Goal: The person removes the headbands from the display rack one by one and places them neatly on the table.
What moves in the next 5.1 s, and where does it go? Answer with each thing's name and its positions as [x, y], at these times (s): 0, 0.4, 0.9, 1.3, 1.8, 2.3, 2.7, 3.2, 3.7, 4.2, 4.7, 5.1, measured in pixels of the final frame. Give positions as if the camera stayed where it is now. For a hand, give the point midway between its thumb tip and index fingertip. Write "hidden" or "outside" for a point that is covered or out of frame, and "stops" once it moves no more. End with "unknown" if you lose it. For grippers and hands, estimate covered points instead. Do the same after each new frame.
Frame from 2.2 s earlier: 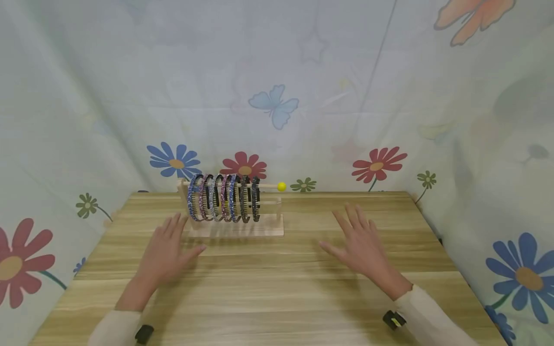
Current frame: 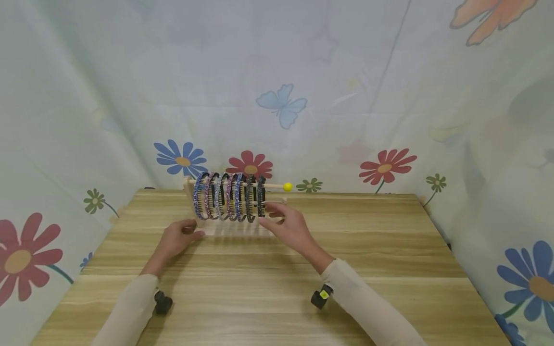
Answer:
black toothed headband: [261, 198] [261, 198] [264, 197] [268, 194] [270, 189] [273, 185] [276, 181] [286, 176] [302, 173] [323, 173] [349, 178] [370, 184]
right hand: [256, 211] [255, 211] [258, 212] [262, 210] [266, 205] [269, 198] [272, 194] [281, 190] [294, 184] [311, 181] [332, 180] [348, 181]

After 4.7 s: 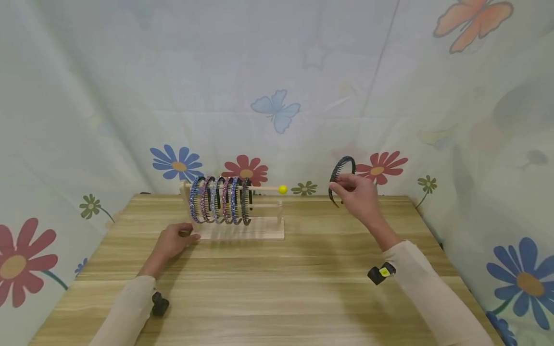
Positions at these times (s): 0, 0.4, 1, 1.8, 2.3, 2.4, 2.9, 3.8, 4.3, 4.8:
black toothed headband: [342, 180] [362, 186] [382, 199] [396, 215] [399, 220] [399, 221] [399, 223] stops
right hand: [326, 182] [341, 183] [357, 193] [372, 206] [374, 210] [374, 211] [374, 212] [372, 214] [366, 200] [343, 188]

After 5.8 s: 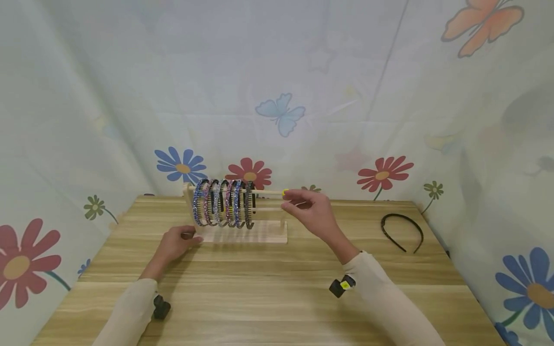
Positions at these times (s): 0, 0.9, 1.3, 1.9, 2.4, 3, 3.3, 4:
dark gray toothed headband: [249, 205] [249, 205] [250, 205] [253, 205] [260, 198] [262, 192] [265, 188] [278, 183]
right hand: [278, 199] [243, 217] [242, 217] [247, 215] [256, 209] [259, 202] [262, 199] [271, 193]

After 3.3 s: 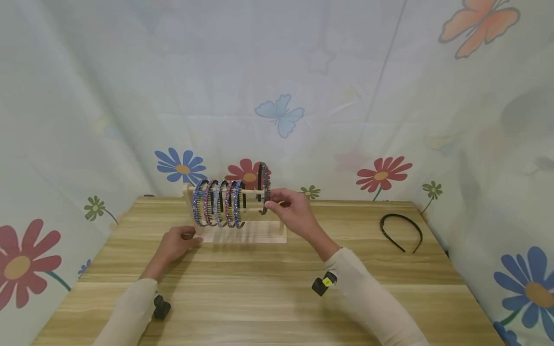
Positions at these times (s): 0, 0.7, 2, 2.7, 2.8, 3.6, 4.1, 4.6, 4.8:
dark gray toothed headband: [264, 188] [277, 184] [320, 189] [343, 203] [345, 205] [360, 219] [362, 224] stops
right hand: [261, 199] [271, 193] [306, 189] [322, 195] [323, 196] [335, 209] [337, 213] stops

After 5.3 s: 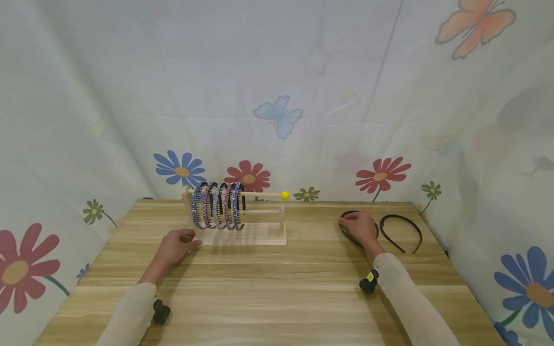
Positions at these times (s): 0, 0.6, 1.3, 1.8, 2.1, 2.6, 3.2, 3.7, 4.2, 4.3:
blue rhinestone headband: [236, 207] [236, 207] [236, 207] [236, 207] [236, 207] [236, 207] [236, 207] [237, 206] [248, 202] [250, 200]
right hand: [334, 218] [334, 203] [303, 194] [270, 202] [254, 208] [236, 216] [231, 216] [232, 217] [243, 212] [244, 211]

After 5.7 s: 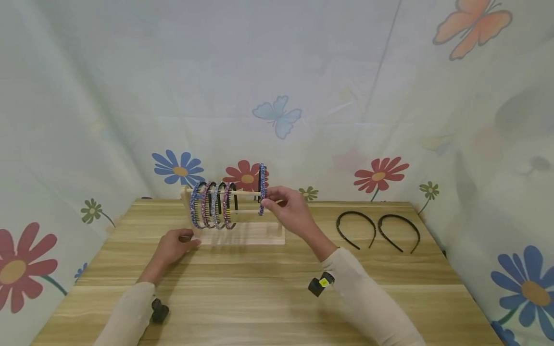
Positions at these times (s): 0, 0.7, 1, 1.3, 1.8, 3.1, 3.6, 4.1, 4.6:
blue rhinestone headband: [263, 189] [275, 183] [281, 180] [290, 179] [303, 186] [316, 213] [315, 218] [314, 221] [314, 223]
right hand: [259, 198] [268, 189] [274, 186] [281, 183] [294, 189] [298, 206] [295, 209] [292, 210] [291, 212]

